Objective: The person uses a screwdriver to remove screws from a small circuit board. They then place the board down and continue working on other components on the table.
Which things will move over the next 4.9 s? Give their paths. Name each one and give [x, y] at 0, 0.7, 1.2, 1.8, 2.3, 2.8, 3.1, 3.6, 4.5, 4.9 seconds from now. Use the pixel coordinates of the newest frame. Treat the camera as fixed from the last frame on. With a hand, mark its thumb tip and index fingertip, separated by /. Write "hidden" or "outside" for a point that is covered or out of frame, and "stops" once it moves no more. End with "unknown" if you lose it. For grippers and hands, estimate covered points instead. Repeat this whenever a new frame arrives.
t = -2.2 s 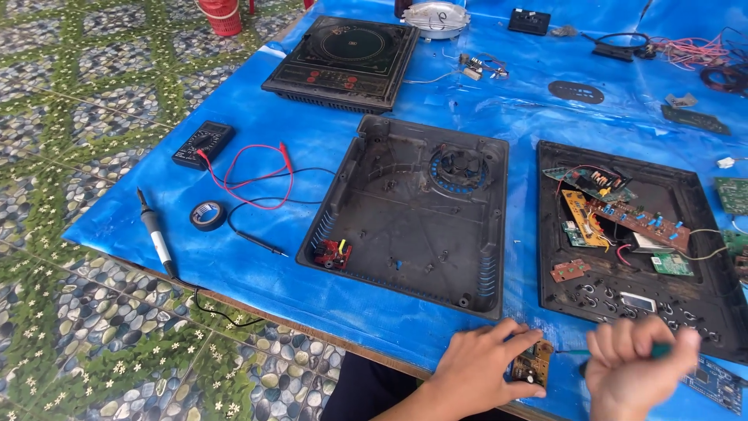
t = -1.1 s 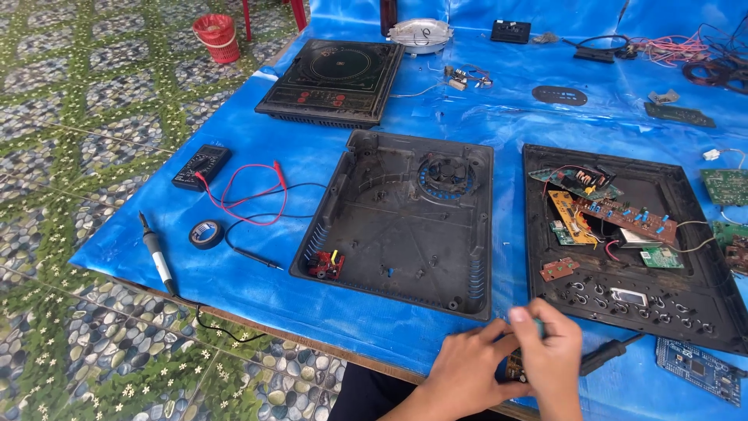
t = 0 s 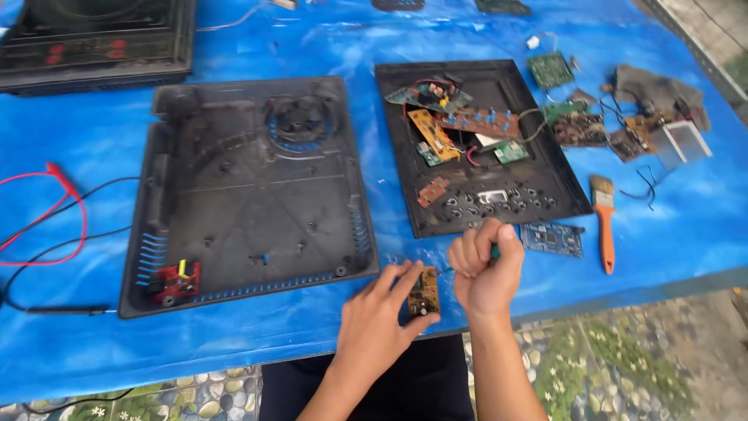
green-handled screwdriver: [493, 251] [500, 242] [504, 236] hidden hidden [486, 246] [486, 247] [486, 247] [429, 262] [435, 268]
right hand: [501, 229]/[483, 261] [465, 222]/[458, 255] [520, 216]/[495, 246] [477, 235]/[468, 266] [457, 246]/[454, 277] [500, 221]/[479, 259] [413, 239]/[425, 265] [507, 221]/[480, 257] [412, 254]/[414, 275] [475, 238]/[464, 267]

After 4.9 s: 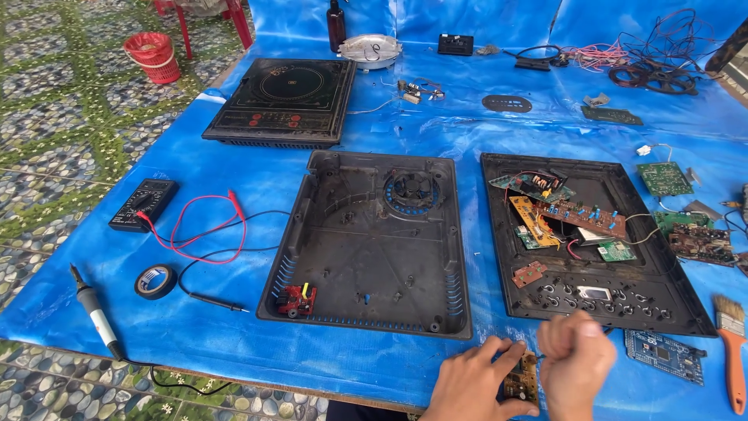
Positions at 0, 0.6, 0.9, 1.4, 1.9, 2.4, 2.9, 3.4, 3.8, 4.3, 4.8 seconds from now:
green-handled screwdriver: [533, 346] [543, 356] [616, 353] [612, 350] [607, 348] [602, 345] [618, 335] [627, 325] [630, 336] [635, 332] [645, 330]
left hand: [537, 409]/[520, 347] [541, 409]/[521, 344] [544, 411]/[527, 343] [542, 407]/[523, 345] [540, 410]/[526, 350] [537, 402]/[521, 343] [543, 400]/[526, 341] stops
right hand: [583, 324]/[567, 352] [589, 319]/[573, 350] [641, 338]/[602, 362] [576, 321]/[564, 349] [545, 320]/[542, 351] [627, 336]/[590, 352] [641, 323]/[598, 345] [652, 313]/[611, 336] [660, 327]/[611, 348] [664, 321]/[615, 343] [678, 319]/[628, 342]

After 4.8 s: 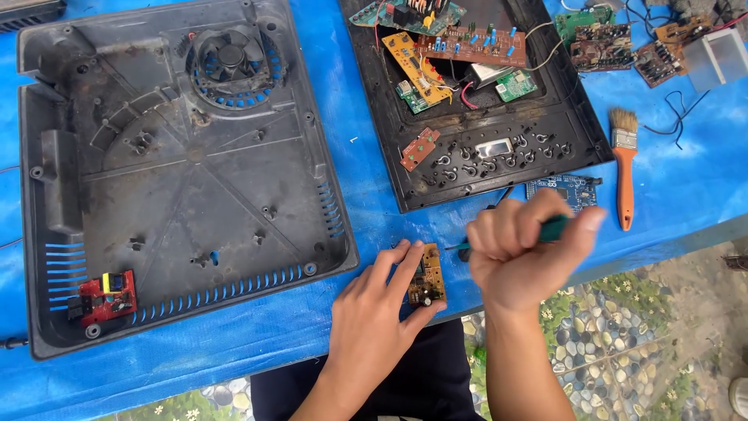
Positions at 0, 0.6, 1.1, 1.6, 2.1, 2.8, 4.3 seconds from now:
green-handled screwdriver: [549, 230] [510, 226] [508, 227] [496, 218] [522, 197] [527, 234] [502, 232]
right hand: [594, 214]/[529, 244] [540, 209]/[494, 240] [537, 216]/[492, 243] [523, 210]/[480, 239] [558, 180]/[506, 216] [561, 225]/[508, 243] [536, 218]/[488, 243]

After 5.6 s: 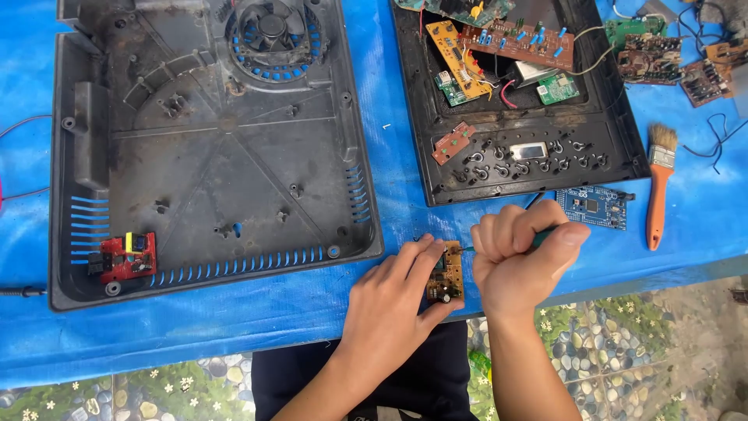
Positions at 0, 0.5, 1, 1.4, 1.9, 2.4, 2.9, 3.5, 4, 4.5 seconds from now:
green-handled screwdriver: [540, 239] [531, 234] [537, 235] [525, 233] [528, 234] [532, 232] [467, 253] [470, 267] [472, 278] [545, 246]
left hand: [461, 306]/[442, 245] [461, 307]/[443, 245] [460, 306]/[442, 245] [461, 305]/[444, 244] [461, 306]/[441, 246] [463, 305]/[441, 246] [462, 306]/[442, 246] [468, 318]/[449, 255] [469, 307]/[449, 253] [455, 268]/[441, 249]
right hand: [575, 231]/[522, 247] [561, 226]/[514, 245] [569, 228]/[521, 245] [556, 228]/[510, 245] [558, 227]/[513, 244] [562, 226]/[516, 243] [554, 228]/[514, 247] [567, 230]/[518, 253] [551, 224]/[513, 256] [530, 224]/[498, 258]

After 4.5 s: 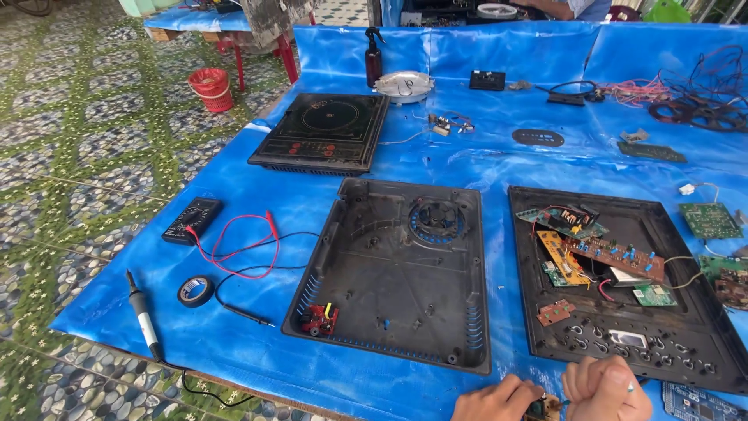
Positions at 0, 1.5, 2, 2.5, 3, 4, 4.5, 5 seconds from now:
green-handled screwdriver: [629, 387] [638, 381] [632, 380] [646, 388] [651, 384] [631, 380] [624, 372] [624, 375]
left hand: [552, 409]/[540, 392] [534, 387]/[537, 393] outside/[540, 390] outside/[544, 388] stops
right hand: [612, 361]/[590, 394] [622, 358]/[603, 391] [613, 353]/[605, 393] [621, 356]/[620, 393] [624, 353]/[622, 394] [597, 349]/[608, 390] [590, 343]/[601, 385] [591, 345]/[601, 385]

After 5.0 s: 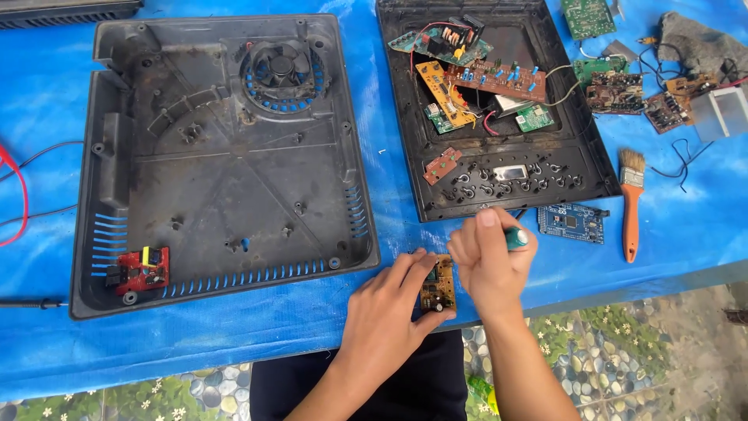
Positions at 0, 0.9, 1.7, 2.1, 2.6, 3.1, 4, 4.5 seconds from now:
green-handled screwdriver: [515, 239] [563, 244] [530, 233] [573, 241] [561, 235] [554, 229] [565, 229] [561, 226]
right hand: [481, 215]/[491, 253] [528, 217]/[533, 256] [492, 214]/[500, 255] [539, 216]/[543, 255] [523, 214]/[527, 254] [513, 209]/[520, 246] [532, 206]/[534, 244] [527, 202]/[530, 241]

